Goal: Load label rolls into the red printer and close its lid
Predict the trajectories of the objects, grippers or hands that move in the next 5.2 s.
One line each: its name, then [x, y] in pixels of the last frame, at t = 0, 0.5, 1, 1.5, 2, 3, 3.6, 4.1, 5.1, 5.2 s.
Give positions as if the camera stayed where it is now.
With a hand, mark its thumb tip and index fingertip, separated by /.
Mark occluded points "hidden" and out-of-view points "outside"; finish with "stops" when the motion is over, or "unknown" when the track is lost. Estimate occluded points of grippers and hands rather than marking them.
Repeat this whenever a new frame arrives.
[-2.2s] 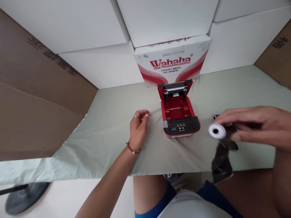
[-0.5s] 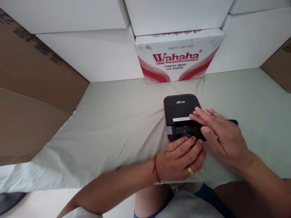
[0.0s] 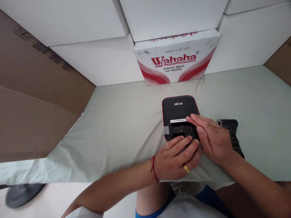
red and black label printer: [181, 118] [183, 120] [183, 119] [183, 119] [182, 115] [181, 116] [181, 116] [181, 117] [180, 95] [180, 95]
black label roll with long tail: [179, 117] [179, 117] [179, 117] [179, 117] [179, 120] [224, 127] [212, 150] stops
black label roll with short tail: [230, 130] [230, 130] [230, 130] [230, 130] [230, 130] [230, 130] [230, 130] [234, 129] [209, 105] [186, 97]
left hand: [194, 158]/[201, 154] [162, 127]/[157, 107] [168, 130]/[162, 101] [171, 128]/[158, 101] [163, 115]/[162, 106] [164, 114]/[164, 108] [167, 120]/[166, 105] [173, 119]/[172, 107] [165, 109]/[166, 103] [185, 137]/[193, 130]
right hand: [198, 127]/[189, 115] [195, 144]/[187, 140] [200, 141]/[192, 139] [199, 143]/[190, 140] [180, 113]/[180, 120] [218, 128]/[220, 112] [235, 120]/[224, 115] [227, 124]/[218, 119] [213, 113]/[203, 109] [188, 102]/[181, 101]

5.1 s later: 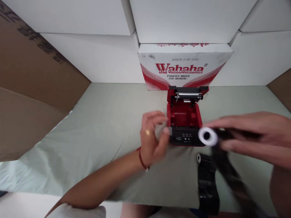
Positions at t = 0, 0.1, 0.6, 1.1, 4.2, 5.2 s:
black label roll with short tail: [221, 144] [192, 121] [180, 117] [182, 118] [184, 122] [180, 123]
left hand: [165, 127]/[168, 119] [184, 165]/[195, 158] [187, 152]/[194, 143] [192, 151]/[198, 141] [159, 135]/[164, 138] [209, 200]/[202, 200]
right hand: [220, 145]/[207, 133] [192, 123]/[183, 118] [184, 114]/[179, 111] [204, 94]/[201, 78] [192, 122]/[186, 124] [188, 118]/[183, 116]

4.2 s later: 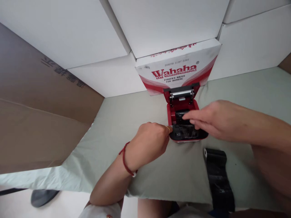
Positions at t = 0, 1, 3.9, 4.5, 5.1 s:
black label roll with long tail: [217, 168] [217, 168] [208, 140] [182, 116] [181, 118]
black label roll with short tail: [183, 119] [182, 121] [251, 149] stops
left hand: [162, 134]/[168, 137] [221, 195]/[214, 195] outside outside/[230, 214] [208, 164]/[214, 142]
right hand: [191, 118]/[187, 121] [189, 115]/[185, 114] [204, 128]/[195, 118] [183, 111]/[180, 109] [196, 91]/[193, 97]

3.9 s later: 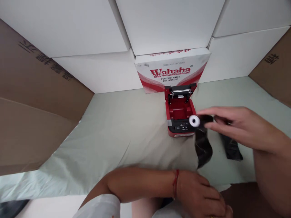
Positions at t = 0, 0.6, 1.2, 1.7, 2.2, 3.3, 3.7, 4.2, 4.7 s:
black label roll with long tail: [203, 127] [178, 112] stops
left hand: [224, 212]/[217, 210] [220, 194]/[217, 192] [203, 148]/[208, 130] [182, 121]/[184, 116] [190, 137]/[190, 128] [183, 148]/[187, 133] [183, 123]/[180, 126] [175, 121]/[167, 95] [171, 121]/[162, 98]
right hand: [200, 119]/[192, 111] [178, 107]/[176, 106] [194, 88]/[190, 94] [203, 78]/[201, 74] [186, 91]/[180, 82] [192, 119]/[190, 119] [193, 127]/[185, 121] [195, 135]/[185, 131] [194, 135]/[185, 131]

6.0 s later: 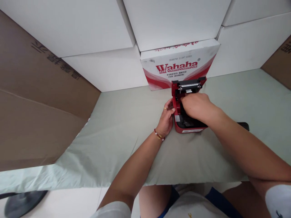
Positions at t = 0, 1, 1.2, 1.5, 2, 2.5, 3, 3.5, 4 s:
black label roll with long tail: [186, 115] [209, 144] [216, 153] [213, 155] stops
black label roll with short tail: [244, 127] [244, 127] [244, 127] [239, 134] [234, 122] [187, 112] [188, 109] stops
left hand: [175, 108]/[174, 98] [176, 106]/[173, 101] [176, 106]/[173, 101] [176, 106]/[173, 101] [176, 106]/[173, 101] [186, 124]/[184, 112] [193, 130]/[197, 123] [193, 131]/[201, 124] [197, 133]/[206, 125]

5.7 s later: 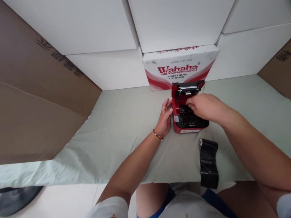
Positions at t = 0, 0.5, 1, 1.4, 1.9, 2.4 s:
black label roll with long tail: [209, 154] [209, 154] [209, 154] [207, 152] [193, 113] [184, 109]
black label roll with short tail: [186, 111] [185, 108] [205, 119] [224, 129] stops
left hand: [172, 108]/[169, 98] [172, 106]/[170, 101] [172, 106]/[170, 101] [172, 107]/[169, 102] [172, 107]/[170, 102] [189, 132]/[190, 123]

